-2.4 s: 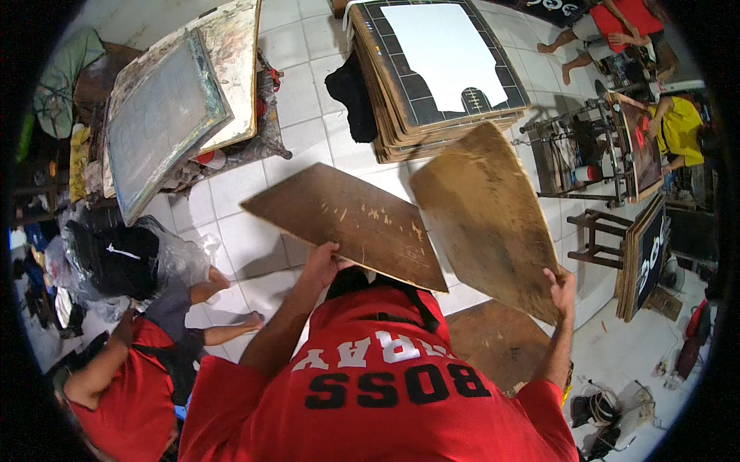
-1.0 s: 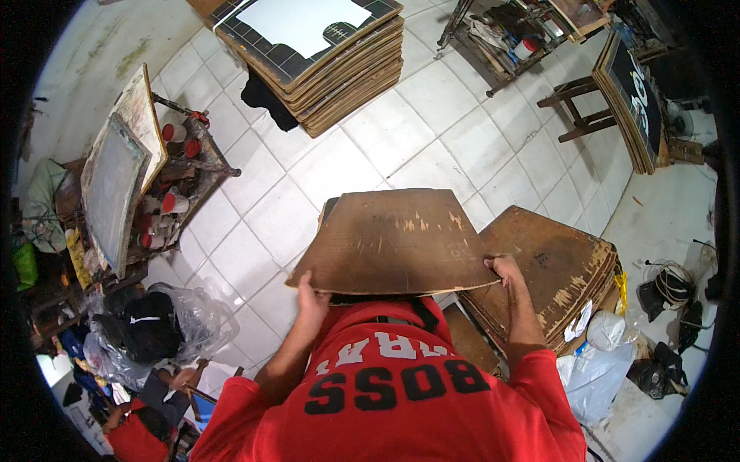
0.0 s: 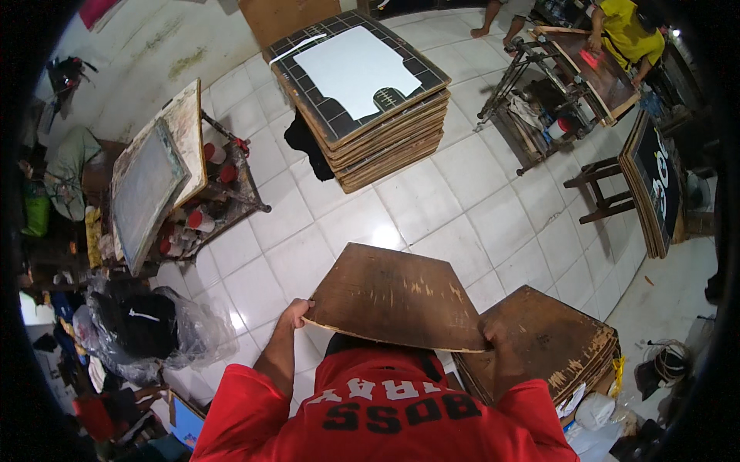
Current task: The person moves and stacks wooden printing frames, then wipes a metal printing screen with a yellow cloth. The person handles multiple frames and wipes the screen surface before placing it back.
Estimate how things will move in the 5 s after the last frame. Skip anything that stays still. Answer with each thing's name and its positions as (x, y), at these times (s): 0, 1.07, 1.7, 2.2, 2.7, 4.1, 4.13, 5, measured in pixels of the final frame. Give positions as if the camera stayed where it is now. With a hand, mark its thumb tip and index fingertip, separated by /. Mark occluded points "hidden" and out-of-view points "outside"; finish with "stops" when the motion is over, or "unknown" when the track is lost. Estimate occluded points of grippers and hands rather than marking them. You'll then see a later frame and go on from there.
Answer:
dark brown scratched wooden board: (395, 297) (369, 104) (348, 76) (351, 80) (350, 72) (350, 72) (350, 72) (355, 85)
left hand: (313, 299)/(315, 305) (276, 135)/(276, 132) (316, 144)/(311, 149) (333, 147)/(326, 156) (241, 133)/(244, 133) outside/(292, 1) outside/(296, 1) (362, 28)/(362, 38)
right hand: (488, 324)/(488, 331) (487, 186)/(480, 192) (440, 80)/(441, 83) (438, 87)/(450, 84) (333, 105)/(348, 92) (273, 91)/(265, 102) (273, 90)/(265, 101) (259, 85)/(271, 85)

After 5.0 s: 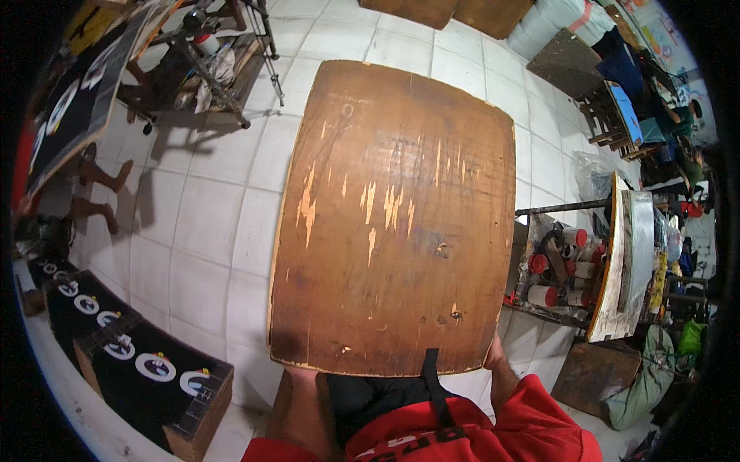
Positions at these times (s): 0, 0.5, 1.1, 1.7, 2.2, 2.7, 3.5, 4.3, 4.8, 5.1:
left hand: (280, 336)/(294, 319) (305, 375)/(308, 376) (317, 398)/(315, 391) (440, 67)/(435, 53) outside (41, 272)/(73, 227) outside unknown
right hand: (496, 323)/(471, 326) (462, 370)/(465, 373) outside (591, 349)/(621, 304) (575, 307)/(570, 278) (590, 389)/(578, 384) (588, 430)/(565, 444) outside unknown

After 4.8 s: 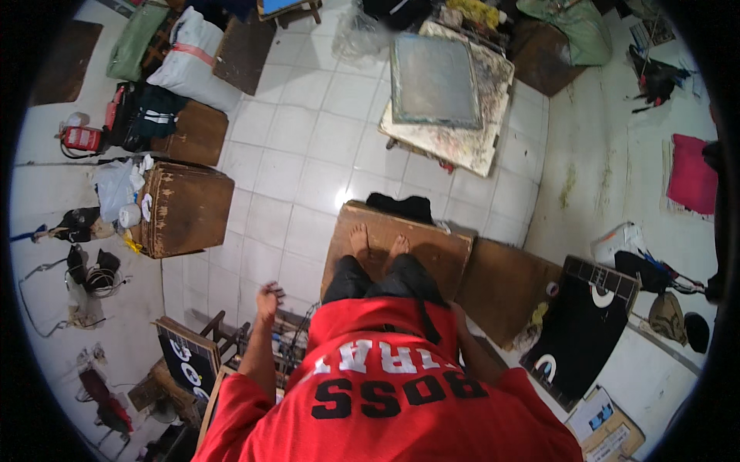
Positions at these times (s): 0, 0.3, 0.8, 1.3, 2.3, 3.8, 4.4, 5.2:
left hand: (279, 293)/(280, 282) (290, 290)/(291, 279) (319, 234)/(321, 222) (351, 342)/(350, 331) (353, 385)/(349, 377) (294, 347)/(290, 338) (248, 300)/(246, 293) (311, 201)/(319, 205)
right hand: (442, 309)/(443, 300) (458, 317)/(455, 314) (463, 314)/(463, 311) (520, 257)/(517, 255) (411, 256)/(410, 252) (361, 231)/(364, 232) (408, 269)/(407, 268) (417, 310)/(419, 302)

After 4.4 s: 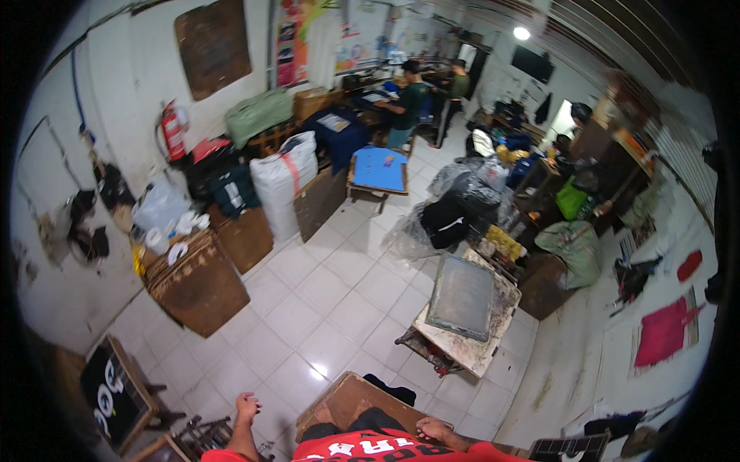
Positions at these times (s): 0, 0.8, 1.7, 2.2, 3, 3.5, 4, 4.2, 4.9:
left hand: (251, 401)/(253, 395) (355, 354)/(357, 360) (429, 380)/(429, 381) (462, 434)/(454, 436) outside outside outside outside outside
right hand: (419, 426)/(416, 426) outside/(410, 458) outside outside outside (387, 392)/(382, 394) (398, 394)/(397, 396) (410, 372)/(407, 372) (429, 379)/(426, 381)

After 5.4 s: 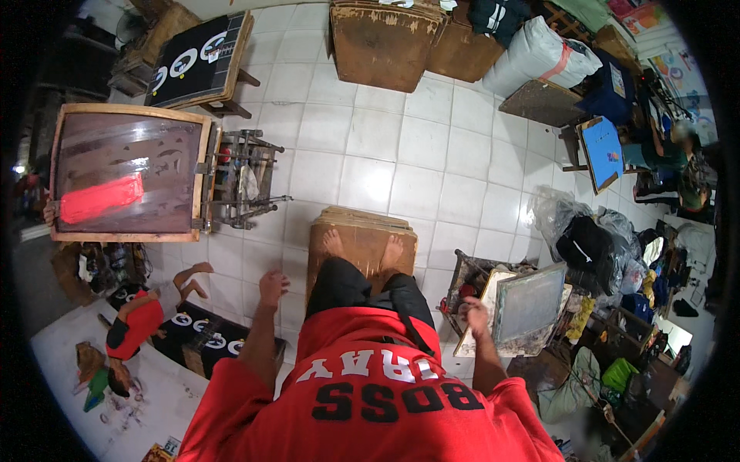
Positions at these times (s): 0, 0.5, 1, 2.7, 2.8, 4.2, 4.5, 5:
left hand: (282, 277)/(282, 271) (270, 260)/(271, 258) (292, 267)/(293, 262) (233, 151)/(226, 134) (236, 147)/(228, 131) (408, 246)/(417, 239) (451, 307)/(469, 302) (355, 271)/(365, 256)
right hand: (465, 310)/(463, 303) (430, 317)/(425, 316) (446, 314)/(443, 311) (406, 349)/(409, 342) (412, 347)/(414, 340) (325, 385)/(325, 382) (371, 399)/(374, 394) (348, 397)/(347, 392)

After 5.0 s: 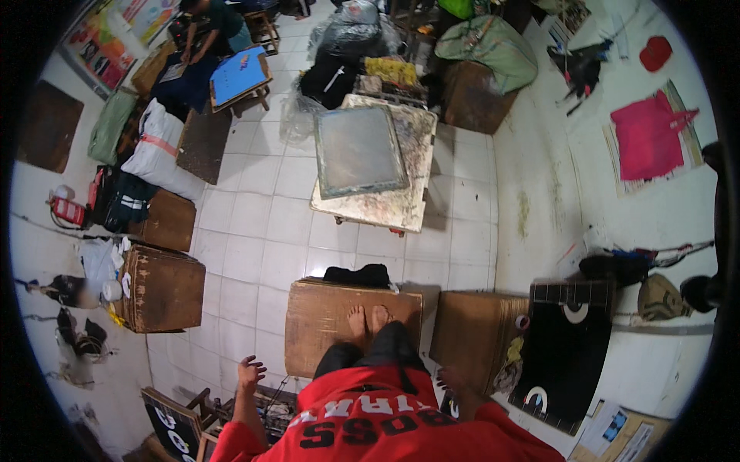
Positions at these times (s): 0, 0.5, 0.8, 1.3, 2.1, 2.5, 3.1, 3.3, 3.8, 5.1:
left hand: (258, 367)/(254, 355) (310, 403)/(307, 394) (295, 436)/(291, 431) (296, 409)/(293, 401) (283, 417)/(279, 411) (293, 433)/(292, 430) (266, 445)/(267, 441) (278, 423)/(282, 420) (261, 424)/(257, 420) (245, 407)/(243, 402)
right hand: (440, 370)/(437, 369) (417, 309)/(416, 312) (385, 327)/(386, 327) (319, 281)/(320, 281) (306, 312)/(303, 298) (276, 283)/(271, 273) (292, 298)/(292, 296) (272, 269)/(272, 270) (333, 316)/(335, 316) (313, 306)/(319, 310)

